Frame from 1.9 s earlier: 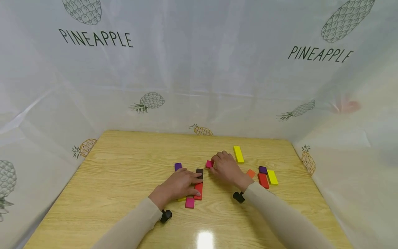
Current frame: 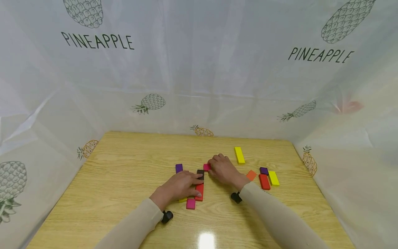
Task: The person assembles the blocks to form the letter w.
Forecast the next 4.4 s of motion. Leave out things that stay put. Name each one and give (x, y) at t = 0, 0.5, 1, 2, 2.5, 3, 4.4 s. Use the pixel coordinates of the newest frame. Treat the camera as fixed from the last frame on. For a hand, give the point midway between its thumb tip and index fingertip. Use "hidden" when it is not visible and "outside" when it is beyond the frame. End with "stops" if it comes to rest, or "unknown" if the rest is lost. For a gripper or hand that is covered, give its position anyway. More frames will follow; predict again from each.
orange rectangular block: (251, 176) (251, 176) (251, 176) (251, 176) (249, 177) (248, 178) (215, 178)
right hand: (210, 170) (210, 170) (210, 170) (248, 176) (254, 183) (252, 182) (217, 181)

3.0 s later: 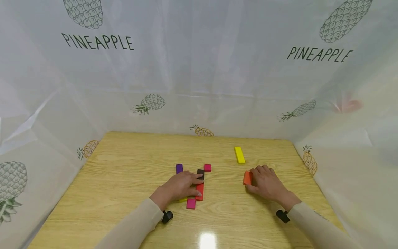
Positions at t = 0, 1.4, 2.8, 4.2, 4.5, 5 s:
orange rectangular block: (248, 178) (215, 178) stops
right hand: (252, 182) (217, 181) (217, 180) (269, 183) (269, 183) (264, 187)

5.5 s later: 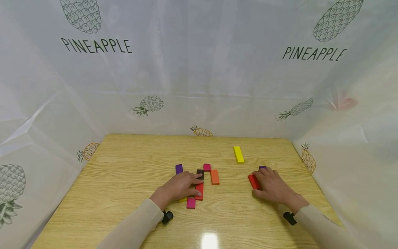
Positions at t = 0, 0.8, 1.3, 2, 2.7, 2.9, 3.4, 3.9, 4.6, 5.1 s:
red rectangular block: (254, 182) (244, 185) (221, 195) (216, 192) stops
right hand: (256, 184) (248, 189) (224, 198) (220, 197) (219, 197) (219, 197) (219, 198) (219, 199) (219, 197) (225, 192)

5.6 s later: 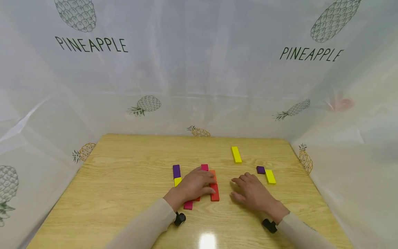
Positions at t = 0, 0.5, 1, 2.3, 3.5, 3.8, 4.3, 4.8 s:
small purple square block: (261, 169) (261, 169) (260, 170) (242, 181) (223, 204) stops
right hand: (233, 190) (241, 188) (262, 174) (246, 184) (225, 208) (225, 208) (227, 202) (241, 170)

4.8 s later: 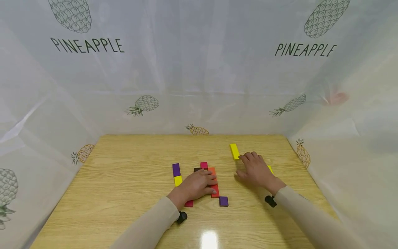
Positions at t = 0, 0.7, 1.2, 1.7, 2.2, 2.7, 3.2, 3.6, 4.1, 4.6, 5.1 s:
long yellow block: (235, 151) (235, 152) (243, 169) (241, 173) (241, 173) (235, 182) (232, 186) stops
right hand: (240, 167) (241, 165) (249, 184) (245, 177) (244, 176) (239, 185) (235, 189) (234, 189) (233, 189) (233, 189) (244, 179)

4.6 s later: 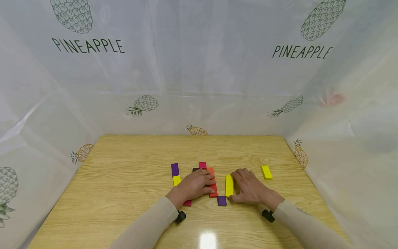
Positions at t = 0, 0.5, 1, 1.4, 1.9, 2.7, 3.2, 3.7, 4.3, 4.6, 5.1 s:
short yellow block: (267, 172) (267, 172) (266, 171) (267, 171) (262, 171) (259, 171) (253, 167) (238, 164) (229, 164) stops
right hand: (231, 188) (242, 179) (270, 174) (273, 180) (268, 181) (264, 174) (258, 171) (243, 167) (233, 167) stops

